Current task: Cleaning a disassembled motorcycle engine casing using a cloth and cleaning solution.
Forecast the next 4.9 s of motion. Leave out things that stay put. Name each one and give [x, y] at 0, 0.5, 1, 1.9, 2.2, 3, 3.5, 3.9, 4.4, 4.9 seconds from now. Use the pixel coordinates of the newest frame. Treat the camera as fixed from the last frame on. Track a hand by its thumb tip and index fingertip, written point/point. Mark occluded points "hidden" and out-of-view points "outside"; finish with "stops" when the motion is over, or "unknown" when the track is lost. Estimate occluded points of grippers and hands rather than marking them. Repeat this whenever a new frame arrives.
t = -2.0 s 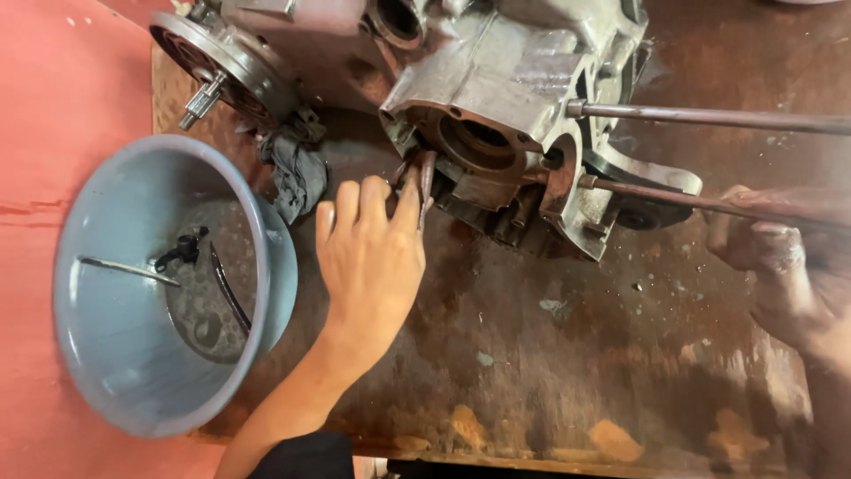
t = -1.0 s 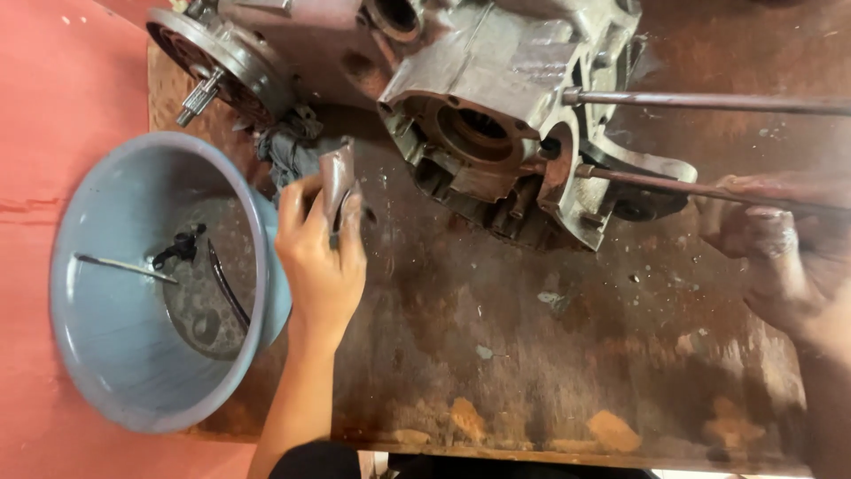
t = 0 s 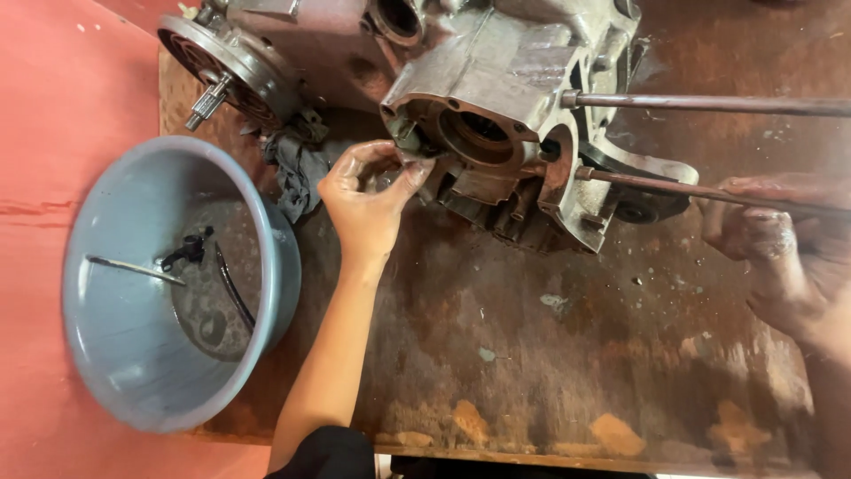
small folded grey-brown abrasive cloth: [410, 162] [406, 146] [407, 155] [388, 158] [393, 151] [383, 120] [385, 121] [379, 125] [337, 168] [400, 142]
left hand: [416, 161]/[395, 154] [419, 146]/[390, 148] [421, 151]/[396, 162] [403, 156]/[385, 159] [395, 159]/[381, 142] [397, 129]/[380, 116] [394, 127]/[383, 128] [398, 134]/[379, 134] [353, 160]/[340, 148] [402, 174]/[405, 136]
right hand: [738, 201]/[717, 227] [764, 211]/[735, 236] [744, 234]/[720, 238] [743, 203]/[712, 226] [742, 224]/[704, 213] [746, 214]/[716, 233] [750, 209]/[726, 230] [742, 204]/[727, 238] [749, 217]/[747, 198] [755, 219]/[747, 201]

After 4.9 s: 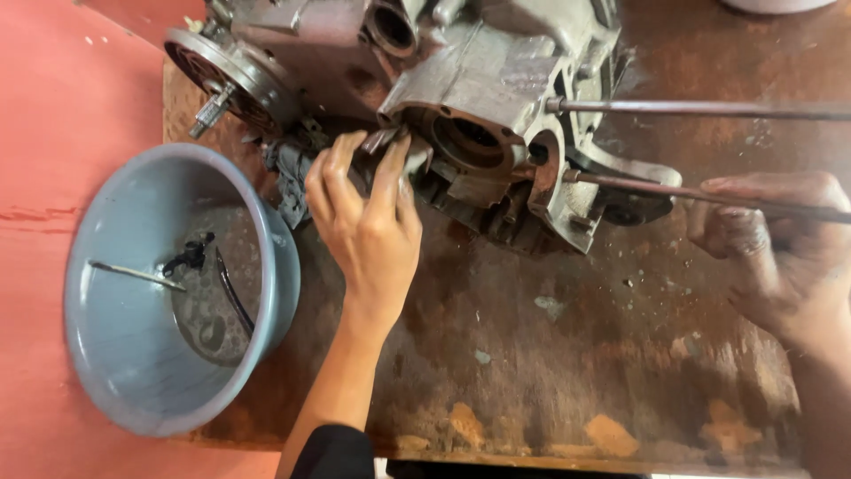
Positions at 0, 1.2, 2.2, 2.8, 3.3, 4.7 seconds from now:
small folded grey-brown abrasive cloth: [396, 152] [439, 189] [437, 183] [484, 189] [488, 255] [466, 267]
left hand: [399, 182]/[401, 146] [425, 202]/[423, 180] [416, 189]/[417, 178] [465, 194]/[465, 193] [471, 252]/[455, 252] [458, 279]/[451, 267]
right hand: [733, 221]/[727, 204] [720, 218]/[719, 181] [732, 222]/[719, 185] [724, 222]/[711, 208] [755, 191]/[735, 194] [761, 198]/[739, 199]

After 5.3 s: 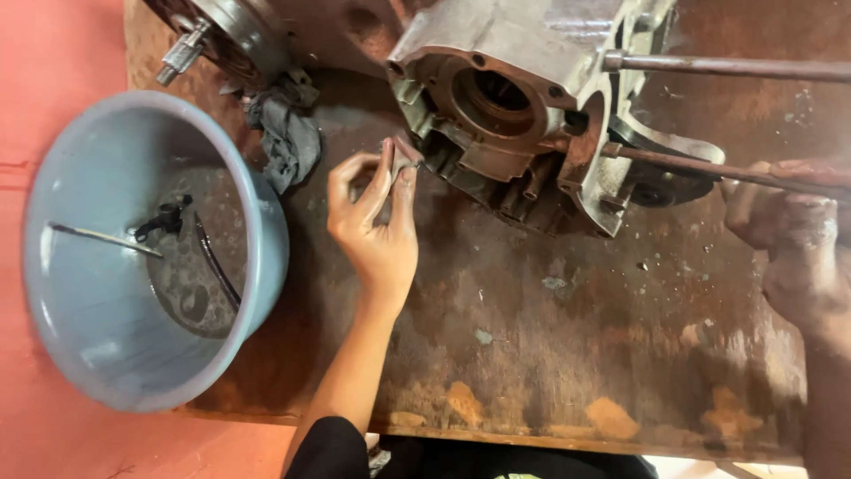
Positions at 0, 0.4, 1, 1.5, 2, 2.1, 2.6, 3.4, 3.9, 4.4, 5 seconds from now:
small folded grey-brown abrasive cloth: [404, 158] [407, 166] [415, 156] [421, 157] [417, 170] [420, 156] [427, 185] [411, 163] [409, 172] [413, 169] [416, 159]
left hand: [413, 177]/[397, 148] [406, 183]/[410, 165] [426, 154]/[410, 134] [429, 161]/[420, 147] [427, 183]/[416, 150] [427, 166]/[416, 138] [424, 193]/[414, 158] [423, 159]/[399, 143] [422, 165]/[406, 150] [418, 169]/[409, 138] [421, 157]/[407, 143]
right hand: [781, 182]/[761, 180] [770, 205]/[731, 206] [772, 205]/[730, 205] [848, 165]/[782, 186] [782, 221]/[738, 201] [768, 206]/[736, 215] [782, 222]/[791, 169] [768, 203]/[770, 185] [775, 209]/[769, 185] [779, 219]/[772, 173] [788, 215]/[761, 184]

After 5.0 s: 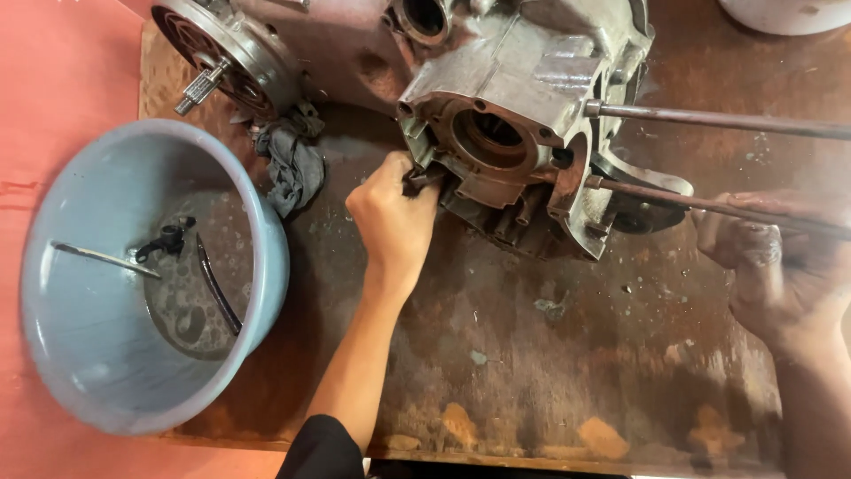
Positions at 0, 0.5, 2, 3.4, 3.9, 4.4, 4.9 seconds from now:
left hand: [425, 178]/[414, 164] [431, 178]/[419, 160] [438, 180]/[429, 165] [432, 180]/[423, 161] [435, 173]/[427, 162] [440, 174]/[433, 153] [439, 162]/[430, 144]
right hand: [749, 236]/[726, 210] [755, 239]/[740, 225] [704, 236]/[722, 202] [627, 246]/[639, 238] [627, 248]/[637, 242] [633, 249]/[645, 245] [633, 248]/[644, 245]

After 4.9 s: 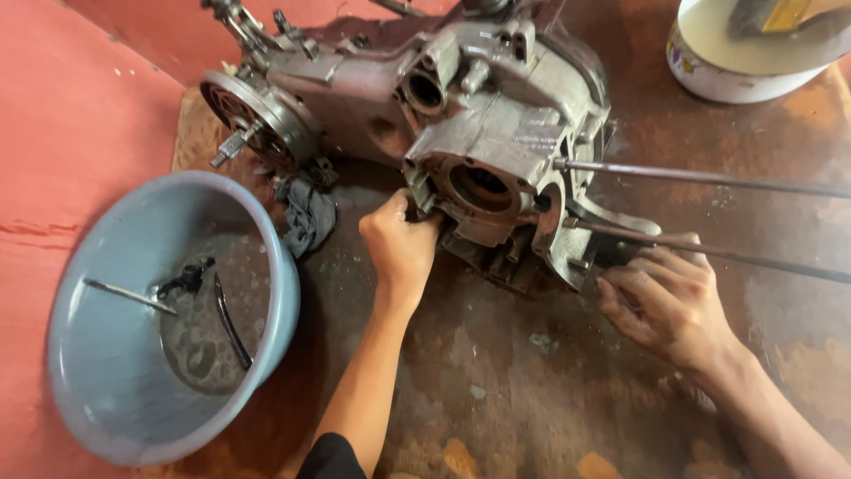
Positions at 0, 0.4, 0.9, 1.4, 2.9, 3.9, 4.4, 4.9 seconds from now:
small folded grey-brown abrasive cloth: [418, 212] [419, 221] [413, 225] [420, 220] [428, 228] [422, 215] [419, 225] [419, 230]
left hand: [434, 209]/[426, 194] [431, 215]/[422, 200] [426, 222]/[419, 205] [430, 218]/[421, 197] [437, 222]/[427, 206] [434, 214]/[427, 206] [416, 231]/[411, 210] [429, 229]/[423, 210]

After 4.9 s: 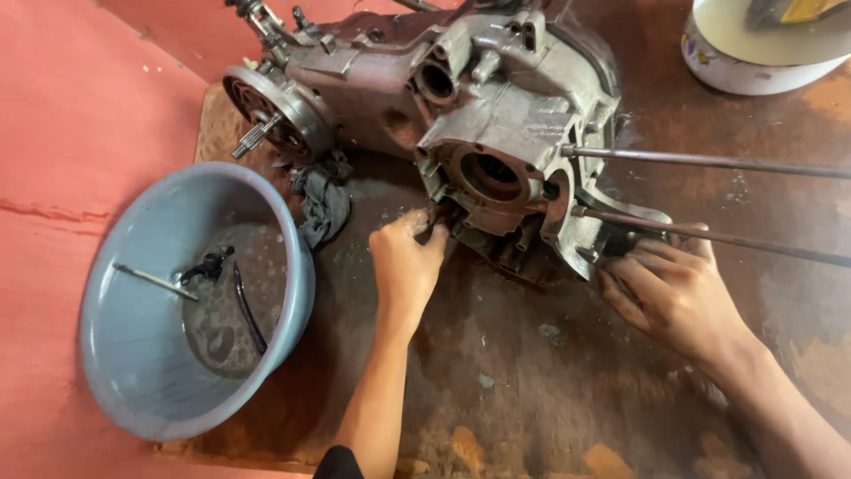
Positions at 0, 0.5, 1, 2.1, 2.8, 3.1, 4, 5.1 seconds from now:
small folded grey-brown abrasive cloth: [431, 224] [432, 227] [434, 230] [429, 218] [428, 208] [430, 221] [426, 229] [421, 240]
left hand: [441, 222]/[435, 204] [441, 221]/[434, 212] [444, 226]/[436, 217] [439, 217]/[424, 203] [441, 205]/[425, 196] [439, 222]/[423, 208] [437, 226]/[417, 223] [441, 238]/[414, 233]

